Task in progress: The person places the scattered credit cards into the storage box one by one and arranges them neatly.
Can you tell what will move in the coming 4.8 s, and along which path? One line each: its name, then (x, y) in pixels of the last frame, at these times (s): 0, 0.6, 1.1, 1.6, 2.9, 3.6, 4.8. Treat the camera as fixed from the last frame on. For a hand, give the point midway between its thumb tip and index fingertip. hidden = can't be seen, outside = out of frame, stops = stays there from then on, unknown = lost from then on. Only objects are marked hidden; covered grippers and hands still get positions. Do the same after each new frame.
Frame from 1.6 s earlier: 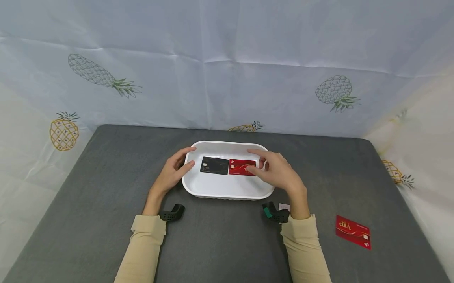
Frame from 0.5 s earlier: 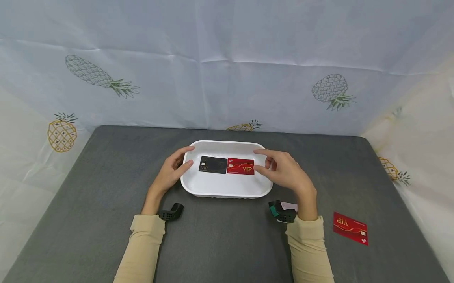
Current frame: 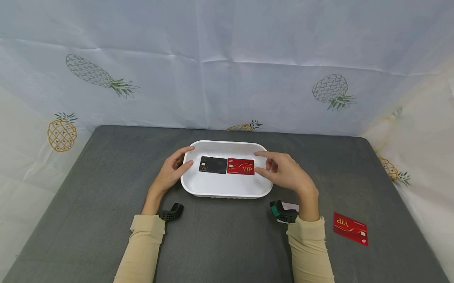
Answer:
right hand: (256, 165) (258, 167) (261, 168) (263, 170) (267, 175) (264, 175) (274, 176)

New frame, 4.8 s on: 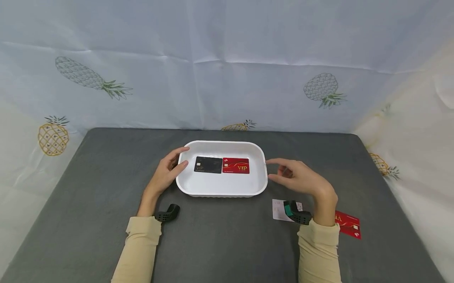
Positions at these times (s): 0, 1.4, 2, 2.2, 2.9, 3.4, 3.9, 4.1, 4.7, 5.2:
pink credit card: (286, 211) (286, 211) (288, 211) (288, 211) (287, 212) (285, 210) (289, 203) (292, 197) (279, 181) (260, 174)
right hand: (269, 174) (288, 210) (295, 217) (295, 217) (291, 217) (287, 214) (291, 207) (294, 202) (282, 186) (263, 178)

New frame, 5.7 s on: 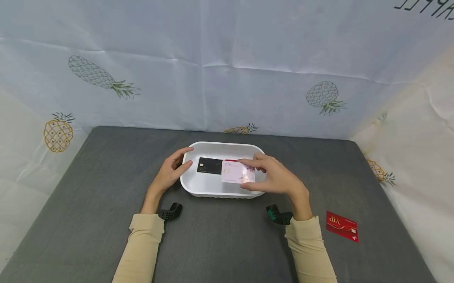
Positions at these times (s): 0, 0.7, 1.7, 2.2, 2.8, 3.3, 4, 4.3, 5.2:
pink credit card: (238, 172) (214, 177) (209, 183) stops
right hand: (240, 176) (215, 180) (210, 186) (210, 186) (208, 183) (207, 181) (217, 176) (226, 174) (247, 176)

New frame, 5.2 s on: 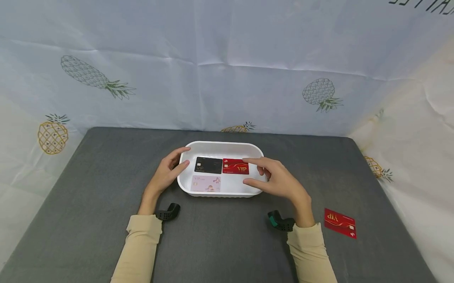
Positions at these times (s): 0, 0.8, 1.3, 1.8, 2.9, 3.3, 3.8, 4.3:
right hand: (244, 175) (265, 187) (287, 194) (313, 201) (341, 225) (341, 227) (342, 224) (342, 220)

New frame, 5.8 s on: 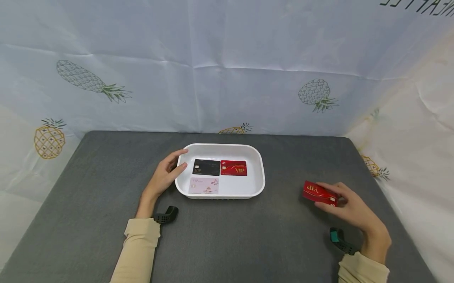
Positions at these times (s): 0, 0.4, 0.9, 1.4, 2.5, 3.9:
red VIP card: (320, 194) (309, 185) (295, 180) (278, 176) (237, 175) (234, 185)
right hand: (321, 196) (308, 188) (293, 182) (276, 178) (235, 178) (232, 185)

